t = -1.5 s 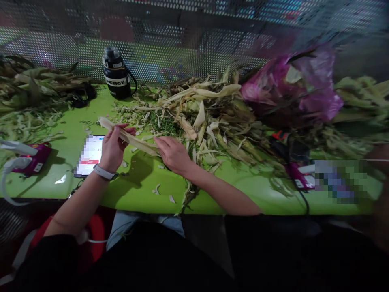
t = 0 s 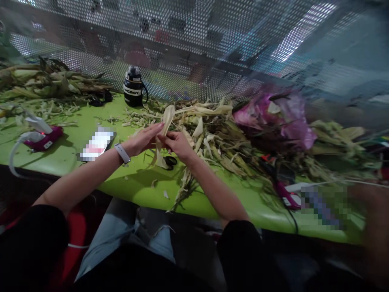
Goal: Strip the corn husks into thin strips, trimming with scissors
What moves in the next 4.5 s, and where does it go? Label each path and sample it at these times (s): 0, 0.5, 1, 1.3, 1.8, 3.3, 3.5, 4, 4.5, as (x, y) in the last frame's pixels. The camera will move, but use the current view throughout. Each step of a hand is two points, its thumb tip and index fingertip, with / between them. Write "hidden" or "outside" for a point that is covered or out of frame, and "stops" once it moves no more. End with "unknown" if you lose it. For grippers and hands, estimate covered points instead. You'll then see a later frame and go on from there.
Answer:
pale corn husk: (162, 134) (175, 125) (169, 124) (166, 124) (164, 124) (156, 131) (156, 132) (157, 134) (159, 134)
left hand: (164, 128)/(168, 133) (162, 145)/(162, 148) (156, 144)/(159, 147) (153, 139)/(159, 147) (153, 141)/(155, 146) (150, 141)/(153, 143) (151, 144)/(155, 145) (152, 145)/(156, 148) (154, 147)/(155, 153)
right hand: (157, 136)/(161, 144) (167, 125)/(171, 136) (165, 119)/(170, 128) (163, 121)/(167, 129) (168, 123)/(168, 131) (159, 142)/(155, 140) (159, 142)/(155, 141) (160, 143)/(156, 143) (159, 146)/(156, 144)

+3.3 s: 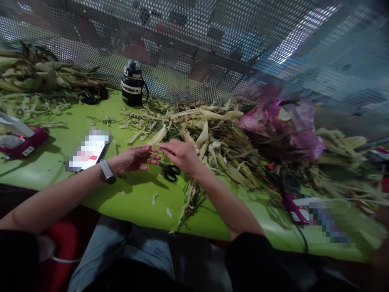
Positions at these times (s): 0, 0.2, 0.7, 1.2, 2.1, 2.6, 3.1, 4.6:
pale corn husk: (158, 138) (159, 139) (160, 140) (162, 142) (169, 176) (166, 172) (177, 191) (162, 146)
left hand: (151, 149)/(155, 151) (152, 152)/(156, 153) (154, 154)/(157, 157) (156, 157)/(157, 163) (153, 185)/(150, 192) (146, 157)/(148, 163) (152, 187)/(145, 200) (148, 146)/(149, 151)
right hand: (162, 150)/(156, 148) (162, 150)/(157, 149) (162, 152)/(158, 150) (161, 156)/(158, 153) (169, 158)/(172, 157) (209, 153)/(211, 155) (196, 123)/(195, 128) (158, 157)/(157, 161)

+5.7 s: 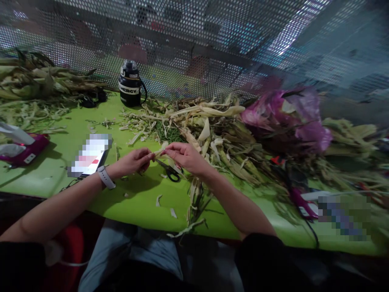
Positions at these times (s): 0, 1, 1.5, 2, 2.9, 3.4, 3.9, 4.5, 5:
pale corn husk: (162, 150) (157, 146) (171, 150) (152, 141) (169, 162) (163, 213) (166, 146) (168, 147) (171, 160)
left hand: (156, 155)/(151, 161) (153, 151)/(151, 158) (160, 168)/(160, 174) (150, 148)/(147, 156) (143, 169)/(151, 170) (136, 207)/(130, 214) (154, 156)/(153, 162) (155, 156)/(153, 162) (156, 159)/(155, 165)
right hand: (162, 154)/(160, 158) (158, 163)/(150, 156) (157, 170)/(155, 171) (159, 157)/(154, 158) (171, 154)/(167, 156) (184, 138)/(181, 140) unknown

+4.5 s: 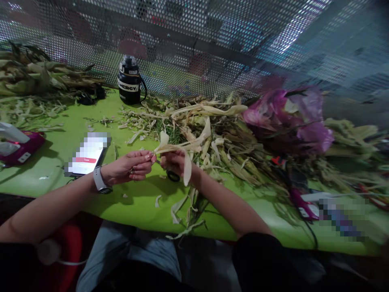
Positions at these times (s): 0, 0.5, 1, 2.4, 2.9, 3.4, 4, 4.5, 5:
pale corn husk: (168, 147) (171, 159) (166, 146) (147, 129) (126, 113) (160, 159) (175, 184) (166, 146) (166, 140)
left hand: (154, 156)/(152, 162) (155, 159)/(154, 166) (146, 146)/(146, 153) (131, 131)/(134, 134) (120, 127)/(123, 125) (148, 168)/(150, 172) (157, 186)/(163, 190) (151, 152)/(157, 154) (151, 147)/(156, 145)
right hand: (164, 155)/(160, 154) (149, 169)/(154, 167) (153, 164)/(152, 169) (162, 150)/(164, 155) (189, 145)/(189, 148) (215, 113)/(210, 123) (173, 132)/(176, 139) (195, 124)/(196, 124) (144, 170)/(140, 159)

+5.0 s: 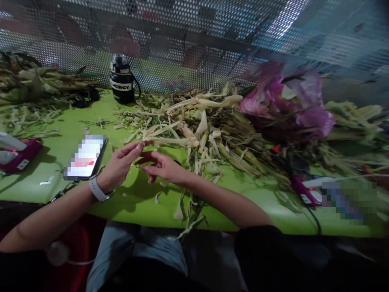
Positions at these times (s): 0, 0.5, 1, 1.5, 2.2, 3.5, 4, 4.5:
pale corn husk: (159, 138) (155, 138) (154, 136) (159, 141) (161, 142) (159, 143) (154, 144) (152, 153)
left hand: (145, 146)/(151, 143) (148, 150)/(154, 145) (145, 147)/(150, 145) (149, 153)/(155, 149) (148, 153)/(151, 151) (144, 149)/(147, 149) (147, 151)/(150, 152) (151, 154)/(152, 159)
right hand: (140, 169)/(136, 158) (144, 161)/(143, 160) (150, 157)/(149, 146) (151, 162)/(147, 149) (148, 161)/(146, 149) (143, 167)/(144, 168) (161, 158)/(157, 164) (150, 164)/(154, 163)

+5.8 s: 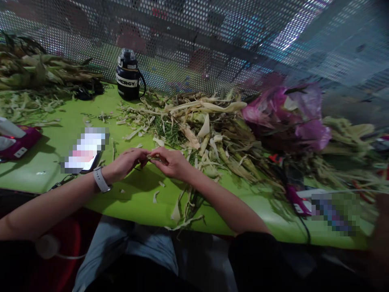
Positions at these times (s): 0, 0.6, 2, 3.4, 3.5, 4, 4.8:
pale corn husk: (152, 154) (155, 152) (157, 155) (161, 176) (161, 176) (157, 165) (157, 167)
left hand: (146, 156)/(154, 158) (150, 159)/(156, 150) (155, 157)/(151, 158) (160, 174)/(157, 177) (161, 175)/(156, 179) (159, 159)/(155, 164) (158, 162)/(156, 165)
right hand: (152, 163)/(149, 159) (157, 147)/(162, 147) (166, 150)/(171, 158) (158, 145)/(165, 152) (156, 146)/(160, 152) (167, 155)/(166, 153) (161, 164)/(164, 165)

